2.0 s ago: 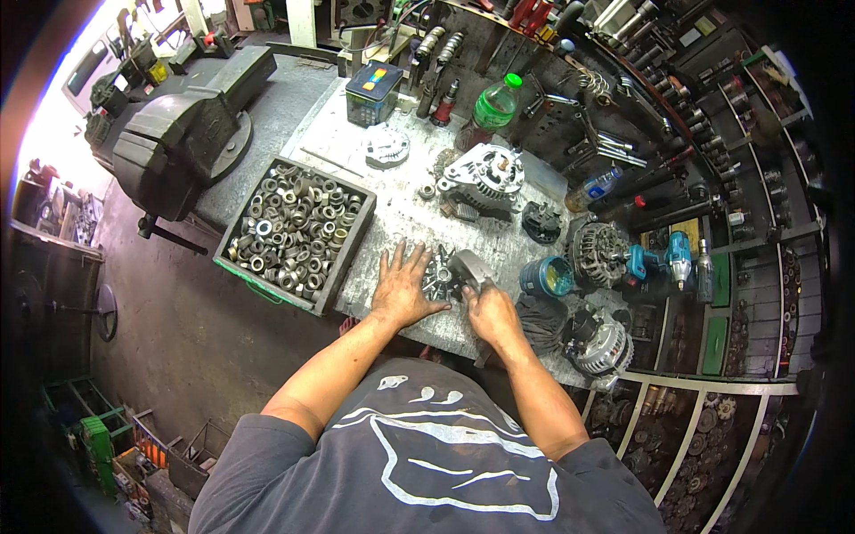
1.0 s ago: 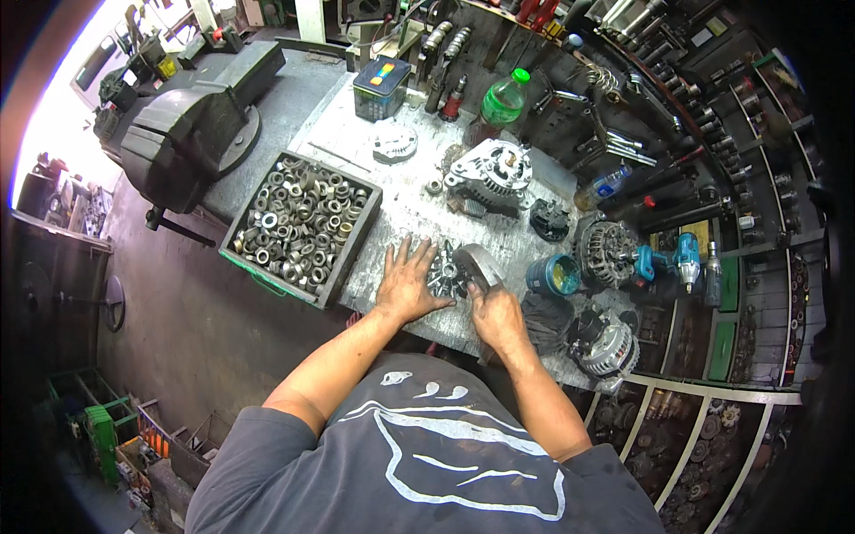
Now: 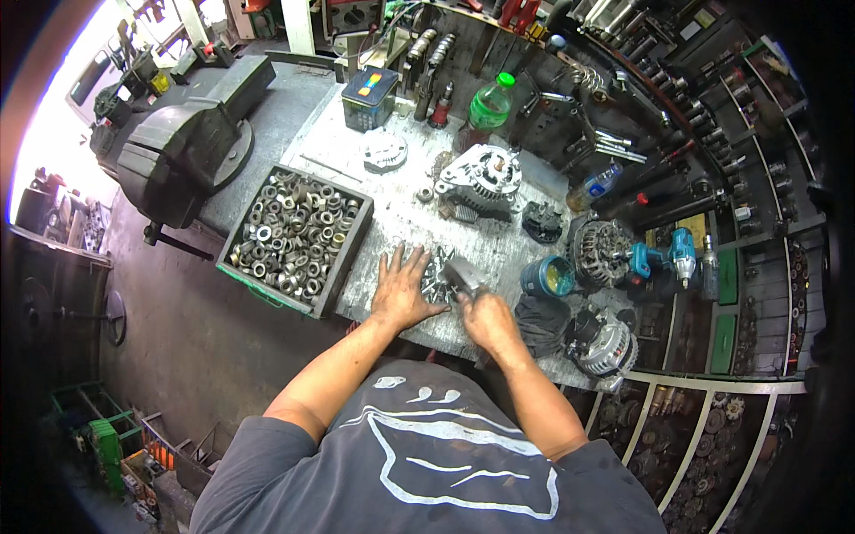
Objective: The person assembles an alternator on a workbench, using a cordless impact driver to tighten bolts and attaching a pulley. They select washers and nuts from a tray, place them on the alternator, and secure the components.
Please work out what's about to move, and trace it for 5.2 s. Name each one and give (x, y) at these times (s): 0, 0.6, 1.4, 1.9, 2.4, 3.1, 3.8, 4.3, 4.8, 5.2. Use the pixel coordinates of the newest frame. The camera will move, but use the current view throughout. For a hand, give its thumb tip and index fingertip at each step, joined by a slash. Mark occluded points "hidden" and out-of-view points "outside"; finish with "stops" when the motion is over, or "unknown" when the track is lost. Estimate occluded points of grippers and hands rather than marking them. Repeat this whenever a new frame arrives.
claw hammer with blue handle: (477, 294) (498, 313) (492, 305) (471, 295) stops
metal alternator fan: (440, 275) (443, 273) (427, 289) (431, 286) (551, 336) (605, 354) (603, 363) stops
left hand: (445, 309)/(425, 252) (440, 286)/(418, 237) (425, 293)/(399, 274) (431, 293)/(417, 282) (510, 355)/(514, 319) (576, 300)/(565, 282) (575, 299)/(563, 279) (569, 302)/(559, 285) (572, 305)/(560, 284) (575, 309)/(566, 290)
right hand: (461, 297)/(474, 298) (491, 318)/(505, 301) (489, 314)/(500, 286) (437, 329)/(461, 266) (523, 365)/(579, 318) (589, 376)/(607, 339) (594, 371)/(612, 346) (595, 370)/(602, 360) (593, 368)/(595, 356) (589, 369)/(596, 352)

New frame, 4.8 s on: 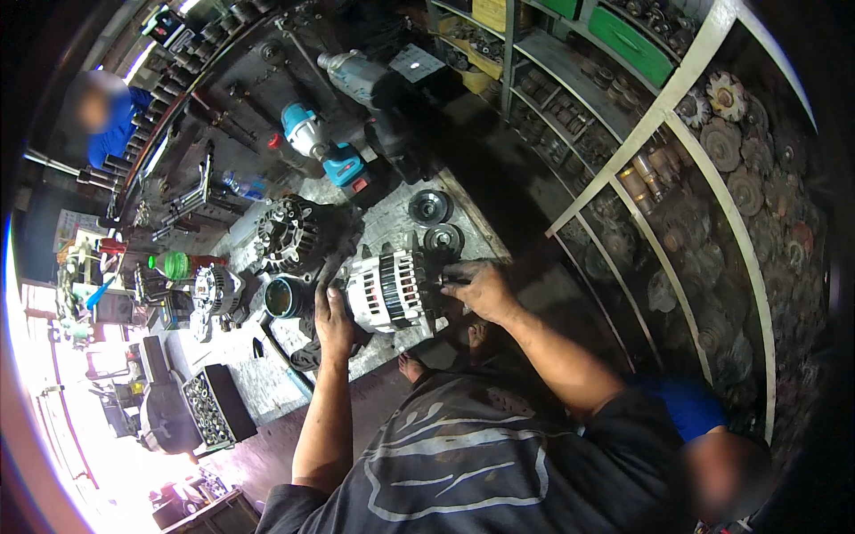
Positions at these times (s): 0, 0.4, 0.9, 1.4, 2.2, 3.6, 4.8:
left hand: (332, 286)/(326, 273) (338, 286)/(332, 272) (336, 284)/(334, 273) (335, 286)/(333, 276) (335, 284)/(334, 276) stops

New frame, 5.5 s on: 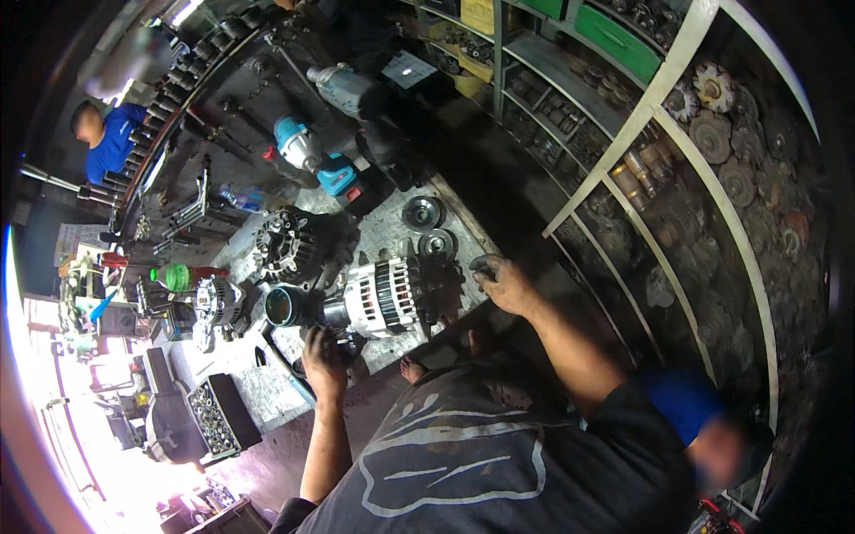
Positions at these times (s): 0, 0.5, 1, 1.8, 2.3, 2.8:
left hand: (328, 340)/(323, 326) (345, 347)/(339, 331) (311, 440)/(286, 427) (278, 496)/(262, 492) (212, 450)/(205, 441) (227, 426)/(218, 415)
right hand: (472, 276)/(473, 267) (484, 226)/(485, 205) (318, 327)/(304, 306) (214, 409)/(204, 402) (232, 411)/(226, 399) (243, 421)/(236, 408)

